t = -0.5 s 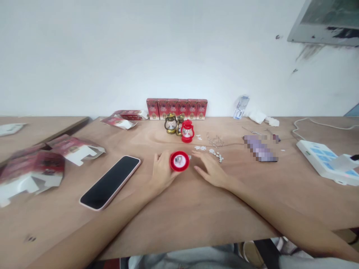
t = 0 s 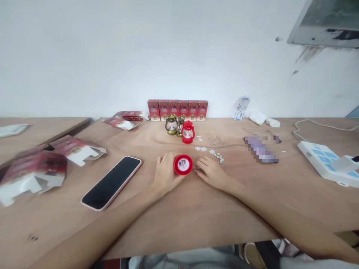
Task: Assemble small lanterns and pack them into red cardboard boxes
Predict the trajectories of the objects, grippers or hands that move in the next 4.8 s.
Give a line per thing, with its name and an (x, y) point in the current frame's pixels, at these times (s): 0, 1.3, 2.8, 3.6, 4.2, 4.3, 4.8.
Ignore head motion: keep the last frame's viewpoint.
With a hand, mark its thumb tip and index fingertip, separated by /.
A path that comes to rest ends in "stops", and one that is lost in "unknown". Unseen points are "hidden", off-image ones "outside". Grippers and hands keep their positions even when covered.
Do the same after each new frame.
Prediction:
small red lantern: (183, 164) (184, 166) (189, 170) (190, 171) (189, 172) (189, 172) (191, 176)
small white battery cover: (196, 167) (195, 164) (193, 168) (193, 172) (192, 171) (192, 171) (194, 176)
left hand: (184, 169)/(181, 159) (187, 170)/(183, 159) (189, 171)/(186, 162) (189, 172)/(186, 164) (192, 174)/(187, 164) (192, 174)/(187, 165) (194, 180)/(189, 166)
right hand: (195, 169)/(196, 170) (196, 168)/(195, 163) (203, 172)/(191, 170) (199, 178)/(191, 178) (197, 177)/(192, 175) (197, 177)/(192, 176) (193, 182)/(195, 164)

